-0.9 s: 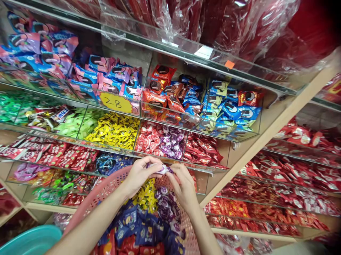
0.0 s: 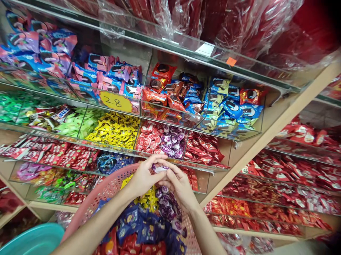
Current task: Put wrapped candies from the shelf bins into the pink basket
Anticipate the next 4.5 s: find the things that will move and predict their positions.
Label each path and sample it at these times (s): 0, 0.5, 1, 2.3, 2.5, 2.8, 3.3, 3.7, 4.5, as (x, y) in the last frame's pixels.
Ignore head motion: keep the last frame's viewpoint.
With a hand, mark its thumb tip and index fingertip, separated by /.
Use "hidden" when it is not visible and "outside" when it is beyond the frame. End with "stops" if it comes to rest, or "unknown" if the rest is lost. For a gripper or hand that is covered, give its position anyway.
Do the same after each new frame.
purple and white wrapped candy: (160, 169) (164, 169) (164, 172) (166, 175) (168, 172) (167, 174) (165, 171) (169, 178) (161, 175)
left hand: (165, 171)/(167, 158) (163, 166)/(161, 167) (160, 163)/(159, 167) (163, 169)/(161, 172) (163, 169)/(161, 171) (163, 170)/(162, 172) (163, 173)/(164, 170) (167, 182)/(175, 179) (166, 178)/(166, 173)
right hand: (168, 171)/(163, 161) (170, 170)/(168, 165) (164, 177)/(166, 162) (171, 169)/(162, 172) (168, 174)/(166, 169) (166, 180)/(164, 168) (171, 174)/(169, 169) (173, 174)/(171, 172) (172, 174)/(169, 178)

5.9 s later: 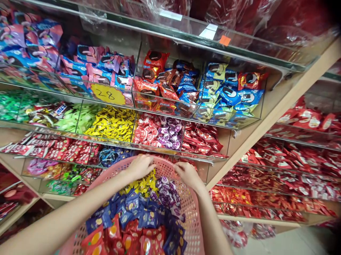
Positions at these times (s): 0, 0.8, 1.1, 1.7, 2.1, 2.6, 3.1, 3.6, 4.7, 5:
pink plastic basket: (136, 216) (143, 196) (140, 207) (137, 217) (135, 220) (135, 220) (135, 216) (135, 214) (140, 209) (139, 213)
purple and white wrapped candy: hidden (166, 145) (161, 141) (167, 138) (160, 171) (160, 184) hidden hidden hidden hidden
left hand: (157, 165)/(152, 167) (143, 157)/(138, 160) stops
right hand: (174, 165)/(174, 172) (169, 147)/(167, 147) (161, 140)/(164, 138) (165, 139)/(166, 133) (155, 176)/(154, 165) (166, 186)/(166, 180) (148, 197)/(153, 194) (153, 193)/(157, 188) (163, 134)/(163, 127) (163, 133)/(163, 126)

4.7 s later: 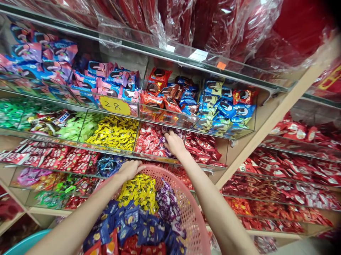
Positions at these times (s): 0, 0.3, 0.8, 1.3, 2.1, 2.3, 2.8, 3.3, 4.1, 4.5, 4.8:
pink plastic basket: (141, 222) (140, 226) (137, 233) (137, 232) (139, 224) (139, 225) (137, 230) (136, 233) (135, 235) (137, 230) (139, 228)
purple and white wrapped candy: hidden (166, 140) (166, 174) hidden hidden hidden hidden hidden hidden hidden hidden
purple and white wrapped candy: hidden hidden hidden hidden hidden hidden hidden (176, 141) (171, 196) (170, 198) hidden
right hand: (165, 142)/(165, 136) (166, 142)/(166, 135) (166, 179)/(167, 173) unknown

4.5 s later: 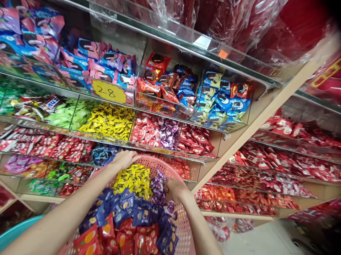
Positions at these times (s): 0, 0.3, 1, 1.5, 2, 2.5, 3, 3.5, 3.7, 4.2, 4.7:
pink plastic basket: (131, 215) (133, 213) (132, 214) (132, 216) (131, 217) (132, 218) (134, 211) (136, 205) stops
purple and white wrapped candy: hidden hidden hidden (172, 127) (156, 168) (153, 189) hidden hidden hidden hidden hidden
right hand: (167, 203)/(166, 193) (168, 153)/(170, 152) (174, 129)/(171, 129) (175, 130)/(173, 129) (160, 171)/(156, 163) (157, 194)/(155, 187) (147, 191)/(153, 187) (166, 135)/(163, 134) (165, 136)/(161, 135) stops

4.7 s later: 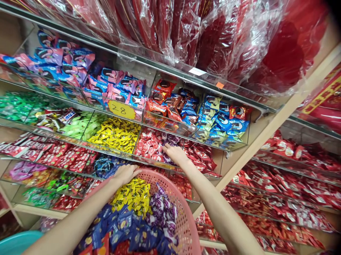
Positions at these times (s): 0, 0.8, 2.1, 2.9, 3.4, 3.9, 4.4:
purple and white wrapped candy: hidden hidden hidden hidden hidden (168, 148) (163, 138)
right hand: (167, 150)/(165, 150) (172, 153)/(172, 152) (168, 146)/(172, 148) (171, 147)/(171, 147) (170, 148)/(171, 147) (168, 151)/(169, 150) (163, 140)/(165, 139)

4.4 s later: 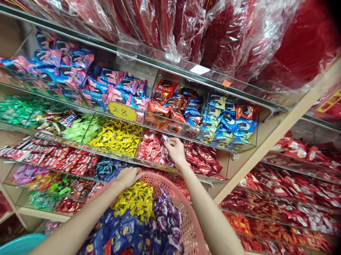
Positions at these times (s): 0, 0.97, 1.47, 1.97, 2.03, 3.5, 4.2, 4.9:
pink plastic basket: (140, 226) (140, 216) (139, 220) (140, 219) (140, 219) (138, 217) (141, 210) (140, 216)
right hand: (166, 142)/(167, 141) (170, 135)/(174, 133) unknown

